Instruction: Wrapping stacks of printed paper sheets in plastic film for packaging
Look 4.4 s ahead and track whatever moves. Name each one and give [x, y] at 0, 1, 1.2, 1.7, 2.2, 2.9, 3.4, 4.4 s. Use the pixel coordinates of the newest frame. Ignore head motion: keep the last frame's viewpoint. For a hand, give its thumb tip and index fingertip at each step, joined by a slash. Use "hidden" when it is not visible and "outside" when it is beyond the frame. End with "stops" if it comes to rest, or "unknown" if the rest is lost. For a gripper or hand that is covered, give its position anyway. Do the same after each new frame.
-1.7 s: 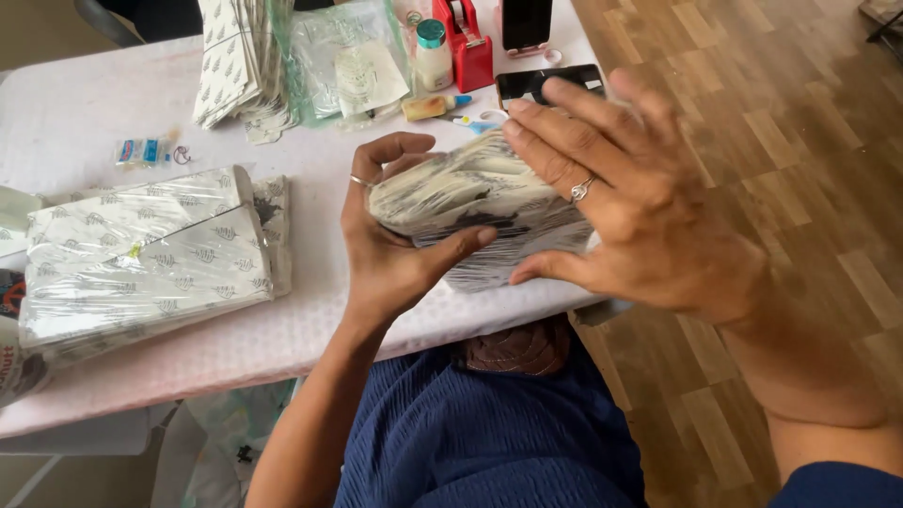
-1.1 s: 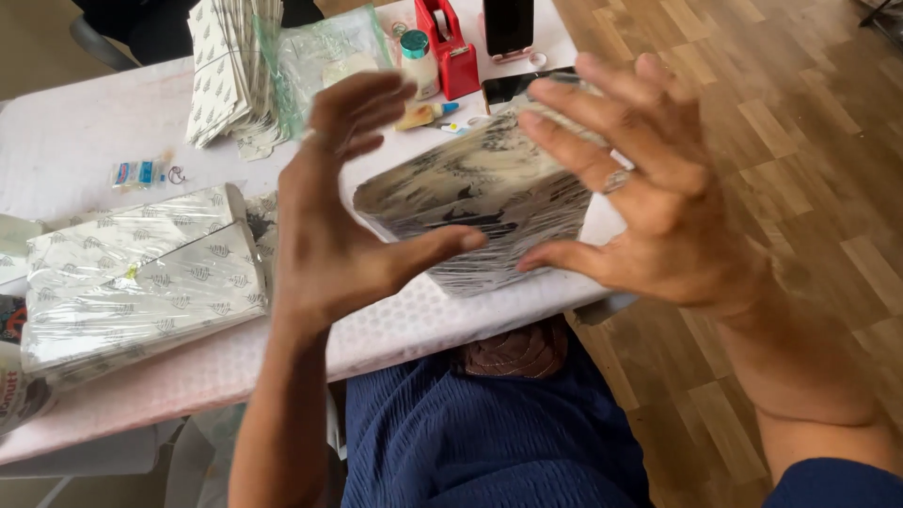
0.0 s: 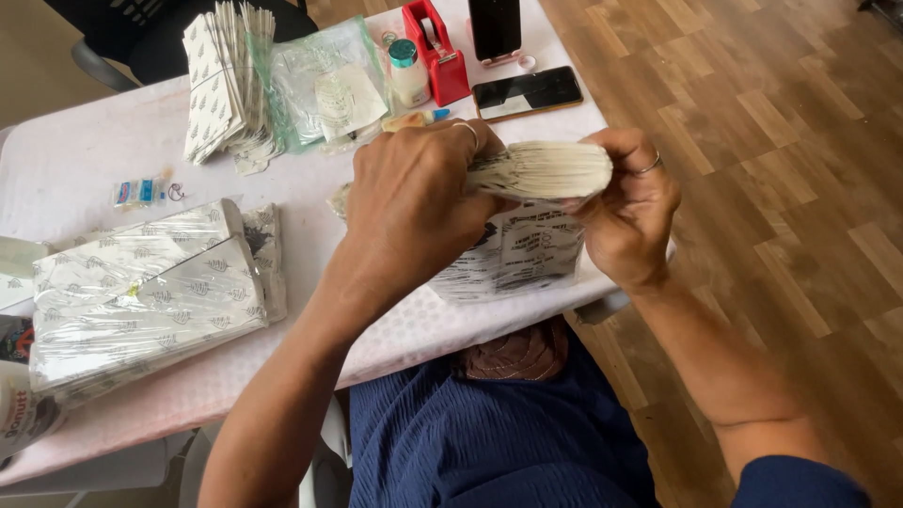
stack of printed paper sheets in clear plastic film: [497, 219] [504, 226] [499, 232] [494, 231] [495, 233] [442, 176] [454, 190] [445, 252]
left hand: [505, 198]/[480, 173] [459, 198]/[481, 173] [517, 239]/[491, 209] [505, 245]/[463, 230] [521, 261]/[497, 224] [373, 165]/[343, 150] [352, 194]/[324, 203] [373, 265]/[360, 272]
right hand: [561, 189]/[584, 150] [507, 225]/[564, 184] [535, 250]/[552, 184] [534, 276]/[501, 192] [565, 257]/[536, 195] [563, 228]/[581, 158] [514, 222]/[544, 172] [495, 241]/[507, 235]

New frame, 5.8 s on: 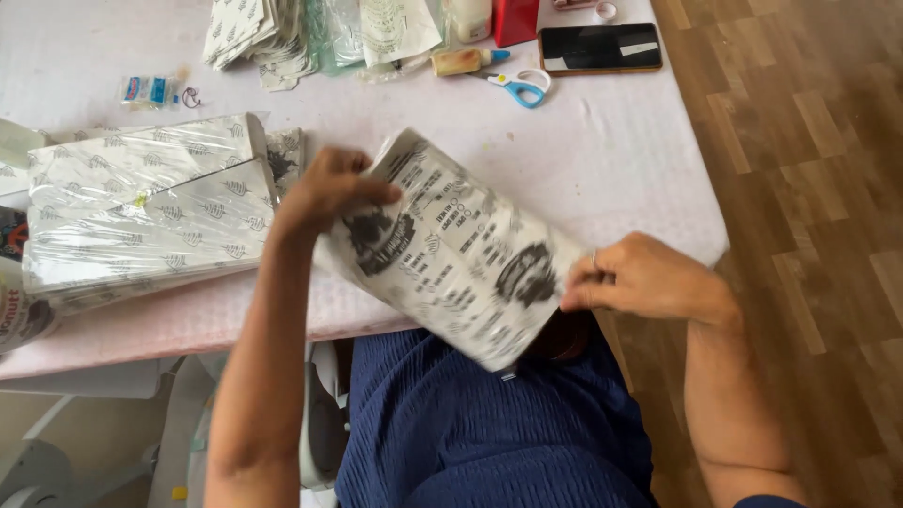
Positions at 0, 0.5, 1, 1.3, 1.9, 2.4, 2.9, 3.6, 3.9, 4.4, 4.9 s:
stack of printed paper sheets in clear plastic film: [451, 251] [463, 233] [480, 187] [481, 188] [481, 189] [482, 189] [483, 189] [482, 191] [487, 188] [488, 191] [501, 191]
left hand: [405, 197]/[390, 194] [560, 167]/[559, 162] [538, 200]/[578, 182] [570, 271]/[558, 199] [570, 271]/[559, 200] [570, 273]/[575, 208] [576, 282]/[588, 225] [573, 267]/[565, 207] [483, 187]/[444, 132] [472, 180]/[407, 117] [429, 190]/[385, 140]
right hand: [560, 299]/[571, 295] [573, 169]/[575, 166] [615, 220]/[606, 212] [596, 229]/[598, 214] [599, 204]/[597, 203] [593, 191]/[595, 192] [596, 182]/[597, 184] [586, 182]/[603, 176] [581, 188]/[590, 181] [566, 203]/[566, 182] [593, 191]/[599, 207]

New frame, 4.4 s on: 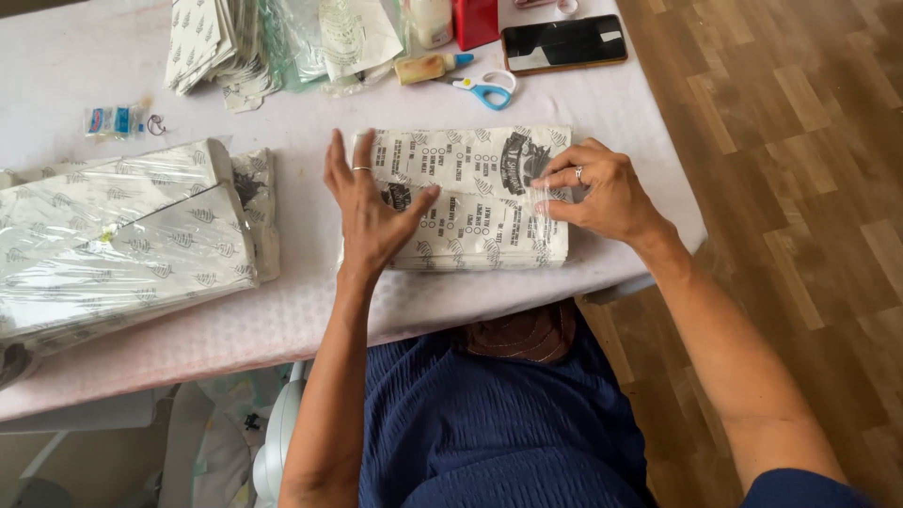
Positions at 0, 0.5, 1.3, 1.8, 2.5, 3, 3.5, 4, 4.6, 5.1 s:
left hand: [442, 190]/[372, 131] [400, 201]/[353, 155] [466, 196]/[468, 174] [468, 185]/[467, 175] [460, 181]/[465, 171] [462, 189]/[466, 163] [465, 187]/[466, 165] [475, 182]/[489, 166] [516, 215]/[515, 175] [514, 216]/[517, 173]
right hand: [539, 205]/[536, 184] [564, 192]/[571, 207] [559, 205]/[562, 203] [542, 233]/[546, 227] [536, 250]/[535, 237] [565, 224]/[572, 208] [553, 233]/[552, 224] [580, 188]/[577, 182] [569, 199]/[578, 187] [576, 192]/[593, 186]

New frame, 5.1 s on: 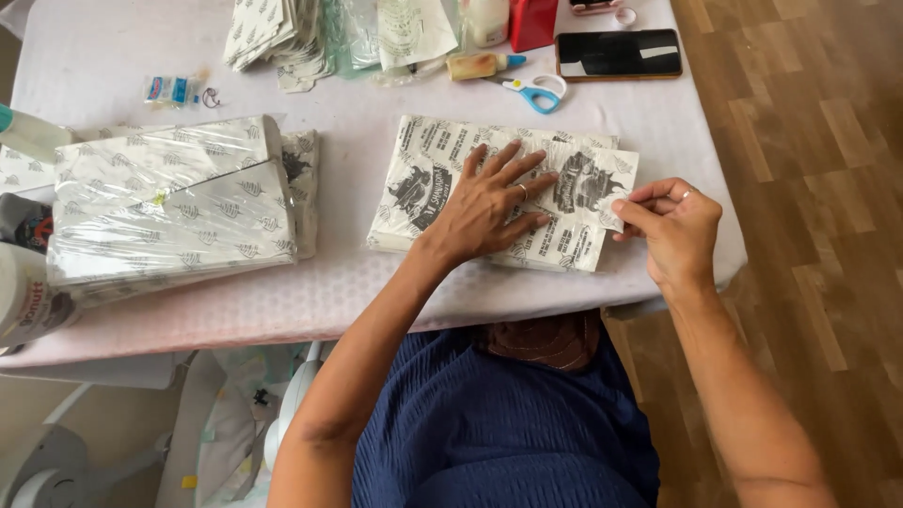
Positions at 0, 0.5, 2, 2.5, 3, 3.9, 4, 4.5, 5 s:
stack of printed paper sheets in clear plastic film: [498, 195] [503, 196] [521, 223] [521, 229] [536, 282] [500, 239] [500, 241] [499, 237] [488, 224]
left hand: [552, 219]/[559, 176] [440, 142]/[458, 98] [454, 237]/[398, 181] [436, 252]/[393, 203] [381, 237]/[368, 222] [425, 223]/[399, 214] [428, 229]/[396, 213] [438, 225]/[393, 206] [479, 204]/[467, 165]
right hand: [616, 202]/[634, 198] [591, 193]/[613, 192] [590, 239]/[660, 174] [579, 244]/[598, 226] [661, 235]/[678, 211] [570, 247]/[616, 198] [572, 252]/[618, 199] [570, 237]/[619, 195] [606, 247]/[603, 247]

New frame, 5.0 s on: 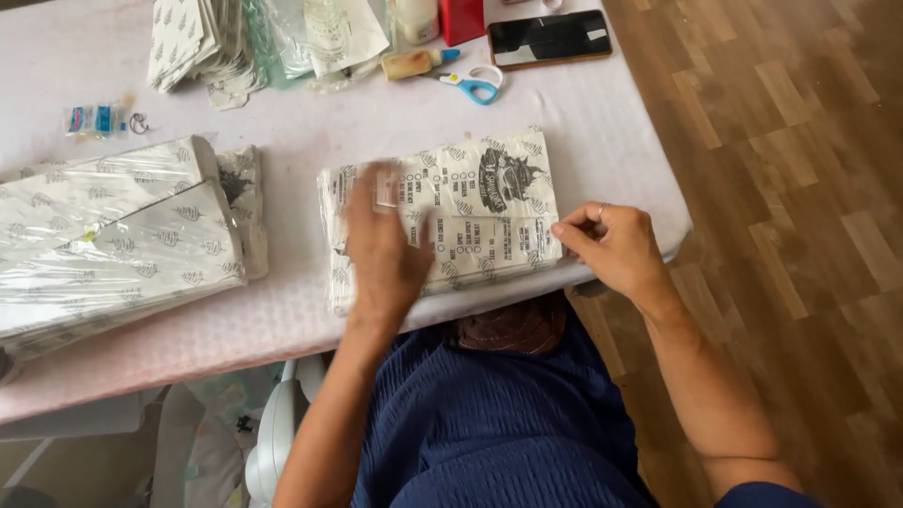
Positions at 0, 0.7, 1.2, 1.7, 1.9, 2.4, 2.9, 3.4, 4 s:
stack of printed paper sheets in clear plastic film: [442, 222] [437, 218] [439, 220] [436, 222] [422, 228] [417, 232] stops
left hand: [426, 203]/[405, 165] [523, 273]/[491, 194] [517, 281]/[532, 243] [500, 275]/[532, 250] [481, 293]/[509, 271] [470, 298]/[500, 277] [478, 306]/[502, 279] [472, 302]/[500, 280] [468, 299]/[500, 280]
right hand: [558, 230]/[556, 231] [559, 224]/[556, 224] [555, 201]/[547, 185] [530, 209]/[520, 196] [521, 236]/[509, 216] [518, 232]/[498, 221] [497, 247]/[485, 227] [496, 235]/[497, 234] [477, 239]/[500, 241]

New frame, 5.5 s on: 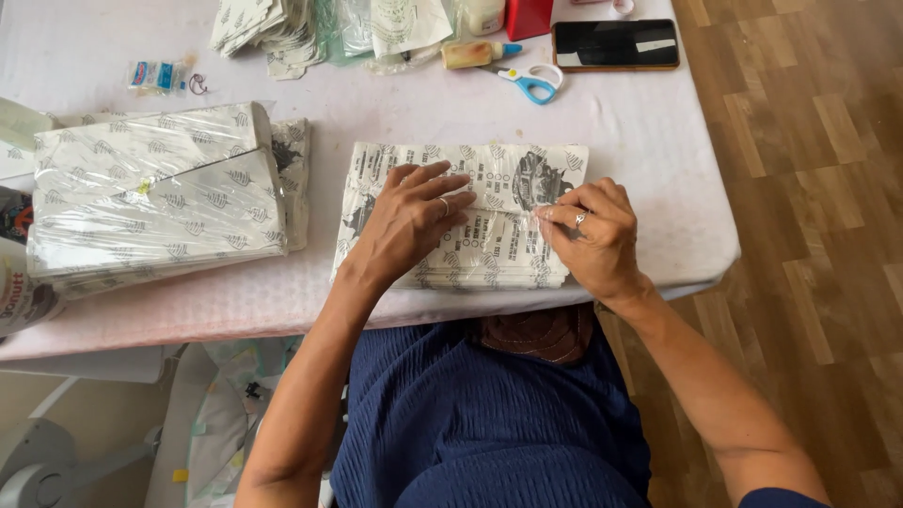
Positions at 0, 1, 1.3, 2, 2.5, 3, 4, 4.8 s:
left hand: [469, 217]/[467, 205] [485, 217]/[476, 212] [484, 210]/[480, 208] [463, 197]/[470, 185] [466, 195]/[473, 185] [466, 196]/[473, 187] [525, 298]/[535, 258] [526, 279]/[570, 259]
right hand: [544, 210]/[544, 217] [538, 245]/[543, 237] [531, 252]/[541, 240] [531, 264]/[545, 248] [538, 269]/[553, 255] [536, 285]/[565, 267] [585, 246]/[565, 207] [593, 192]/[551, 161]

